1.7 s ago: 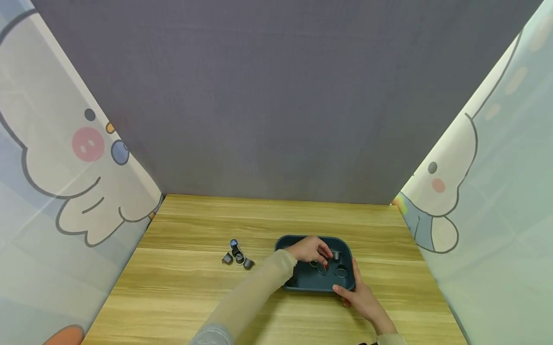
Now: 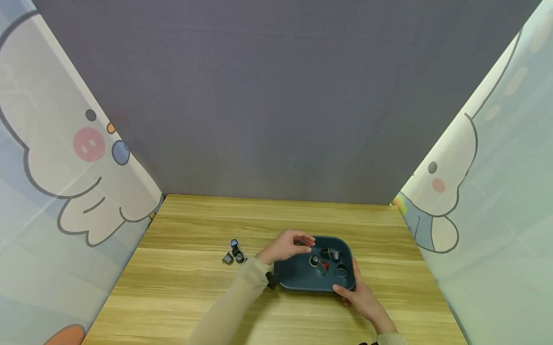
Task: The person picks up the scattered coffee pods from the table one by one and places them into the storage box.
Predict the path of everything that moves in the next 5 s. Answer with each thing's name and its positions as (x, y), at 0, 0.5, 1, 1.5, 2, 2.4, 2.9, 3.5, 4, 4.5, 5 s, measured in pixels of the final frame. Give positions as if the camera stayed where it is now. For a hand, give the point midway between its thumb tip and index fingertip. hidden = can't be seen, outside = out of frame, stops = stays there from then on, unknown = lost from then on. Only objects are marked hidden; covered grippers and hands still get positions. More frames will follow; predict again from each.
gray coffee pod: (249, 264) (249, 264) (249, 264) (249, 264) (249, 264) (249, 264) (255, 267) (255, 272) (256, 273) (257, 269) (258, 264)
left hand: (314, 251) (298, 248) (278, 247) (256, 249) (250, 261) (247, 266) (253, 272) (259, 280) (256, 280) (256, 274) (257, 270)

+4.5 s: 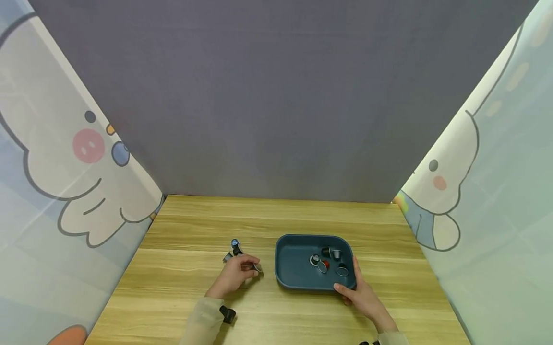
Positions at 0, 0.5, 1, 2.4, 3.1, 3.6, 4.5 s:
gray coffee pod: (257, 268) (259, 264) (262, 260) (304, 240) (326, 247) (334, 253) (335, 264)
left hand: (257, 274) (258, 270) (262, 265) (306, 245) (329, 252) (338, 259) (339, 270)

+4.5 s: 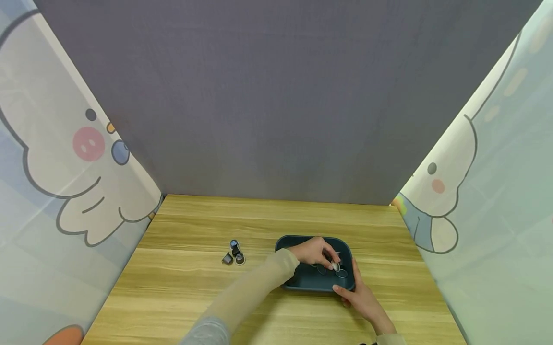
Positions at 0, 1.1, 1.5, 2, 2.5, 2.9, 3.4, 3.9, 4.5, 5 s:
gray coffee pod: (334, 265) (332, 279) stops
left hand: (338, 272) (339, 264) (339, 256) (327, 248) (305, 241) (282, 241) (250, 250) (224, 257) (228, 265) (228, 267)

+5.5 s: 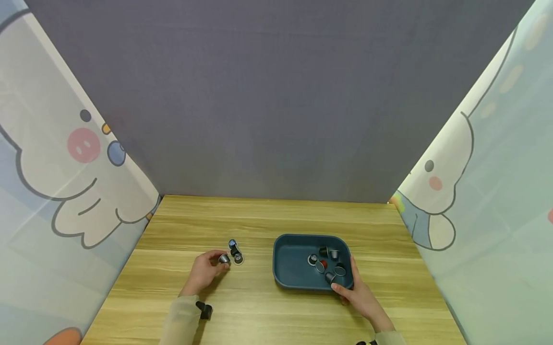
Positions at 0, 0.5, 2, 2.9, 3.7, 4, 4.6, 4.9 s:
gray coffee pod: (224, 259) (224, 254) (270, 251) (301, 242) (312, 237) (317, 237) (325, 243) (331, 250)
left hand: (224, 265) (224, 261) (273, 256) (305, 247) (317, 244) (321, 243) (328, 251) (333, 257)

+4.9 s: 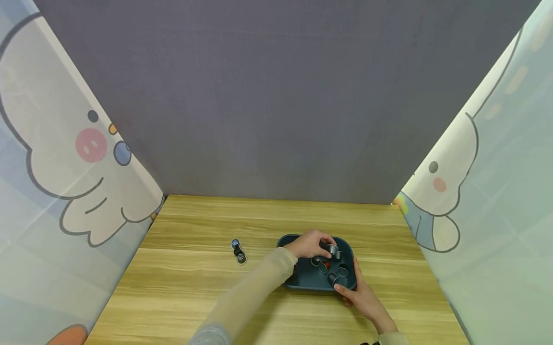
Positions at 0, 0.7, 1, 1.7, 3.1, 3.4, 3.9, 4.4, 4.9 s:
gray coffee pod: (334, 250) (336, 258) (336, 259) (335, 260) (333, 266) stops
left hand: (336, 257) (339, 266) (338, 267) (338, 267) (339, 257) (338, 254) (330, 249) (320, 244) (302, 242)

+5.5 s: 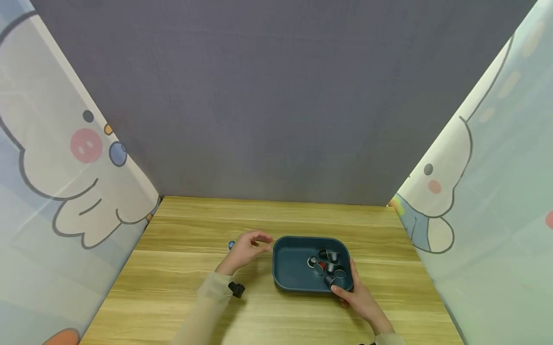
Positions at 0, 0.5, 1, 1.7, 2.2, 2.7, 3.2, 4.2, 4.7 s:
dark coffee pod with silver rim: (238, 259) (238, 259) (238, 259) (239, 260) (242, 264) (241, 264) (242, 261) (246, 253) (252, 250)
left hand: (270, 248) (238, 260) (228, 264) (235, 265) (239, 269) (238, 270) (239, 266) (245, 258) (252, 254)

